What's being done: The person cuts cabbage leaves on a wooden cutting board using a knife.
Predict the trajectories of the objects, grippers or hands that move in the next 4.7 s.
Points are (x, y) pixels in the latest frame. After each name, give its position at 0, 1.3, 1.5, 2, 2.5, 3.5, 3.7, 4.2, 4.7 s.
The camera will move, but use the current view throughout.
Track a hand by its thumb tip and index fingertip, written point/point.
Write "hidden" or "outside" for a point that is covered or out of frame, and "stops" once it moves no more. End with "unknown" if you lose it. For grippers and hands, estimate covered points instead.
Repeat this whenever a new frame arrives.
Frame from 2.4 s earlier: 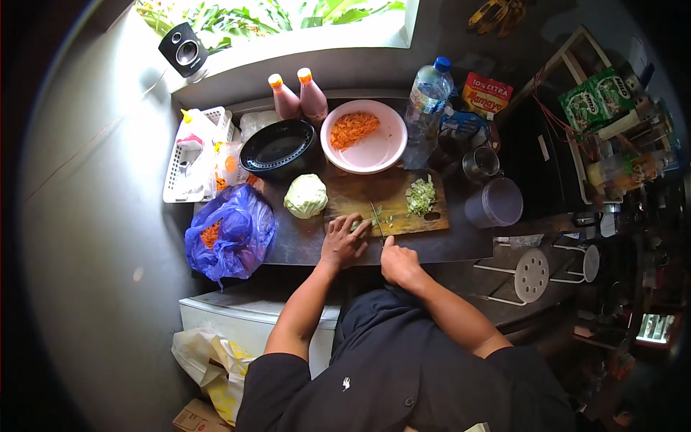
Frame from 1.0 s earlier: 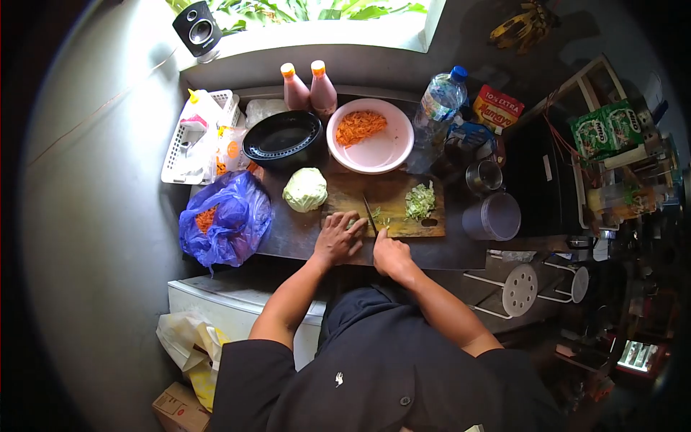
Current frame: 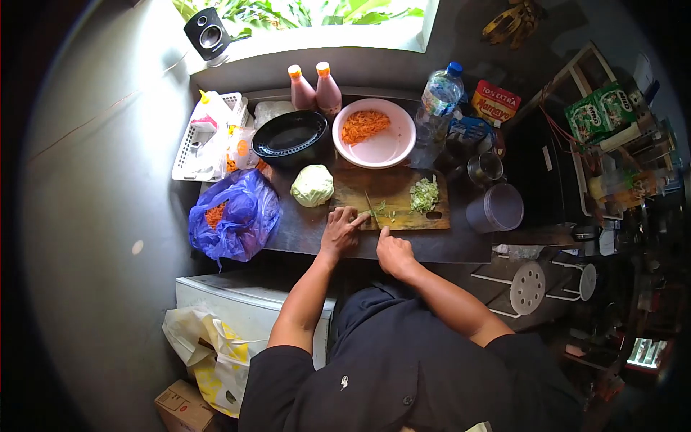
kitchen knife: (373, 213) (400, 211) (397, 212) (394, 213) stops
bunch of cabbage leaf strips: (357, 217) (384, 214) stops
left hand: (355, 226)/(368, 212) (364, 235)/(380, 216) (367, 234)/(376, 212) (366, 234)/(378, 216) (376, 243)/(387, 216) (377, 241)/(387, 215) unknown
right hand: (386, 249)/(389, 234) (414, 247)/(417, 226) (412, 248)/(415, 231) (406, 248)/(411, 231) (407, 245)/(410, 231) (404, 254)/(408, 233) (403, 245)/(406, 228) (402, 251)/(405, 232) (400, 250)/(404, 233)

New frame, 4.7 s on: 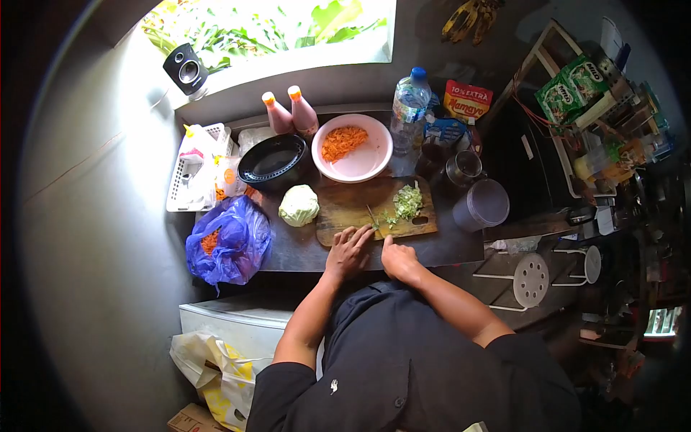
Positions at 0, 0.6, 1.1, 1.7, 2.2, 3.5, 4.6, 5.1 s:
left hand: (367, 254)/(373, 227) (366, 254)/(372, 227) (367, 253)/(370, 229) (366, 252)/(370, 230) (365, 250)/(369, 228) (357, 247)/(365, 230) stops

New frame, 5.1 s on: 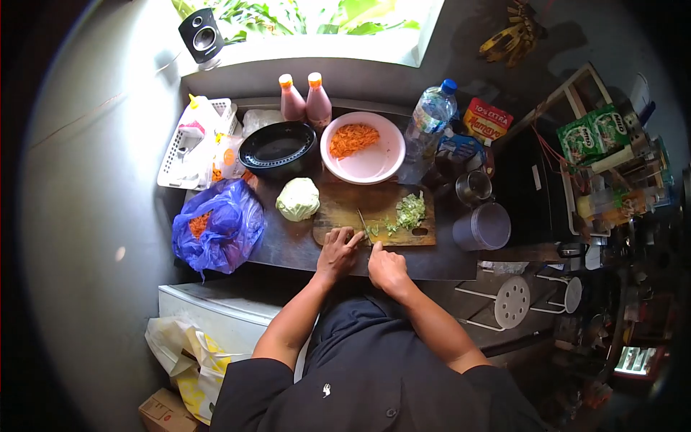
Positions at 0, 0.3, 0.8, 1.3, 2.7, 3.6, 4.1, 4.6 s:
kitchen knife: (365, 228) (364, 225) (366, 228) (361, 227) (382, 224) (376, 232) (397, 228) (378, 229)
left hand: (355, 246)/(361, 232) (354, 245)/(361, 232) (355, 246)/(361, 232) (355, 245)/(360, 232) (356, 251)/(356, 241) (348, 242)/(350, 235) (364, 244)/(366, 237) (372, 236)/(372, 228)
right hand: (379, 260)/(381, 249) (378, 259)/(381, 248) (378, 262)/(381, 249) (377, 263)/(380, 251) (391, 255)/(398, 244) (382, 263)/(391, 255) (400, 254)/(408, 248) (383, 254)/(391, 249)

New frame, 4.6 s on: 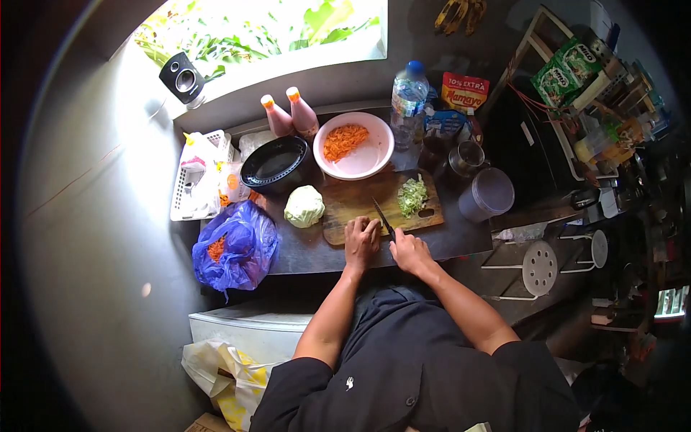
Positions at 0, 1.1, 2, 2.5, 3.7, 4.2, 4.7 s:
right hand: (393, 241)/(400, 235) (397, 260)/(399, 240) (393, 250)/(395, 235) (394, 252)/(396, 239) (393, 251)/(396, 242) (392, 247)/(393, 234) (393, 255)/(394, 242)

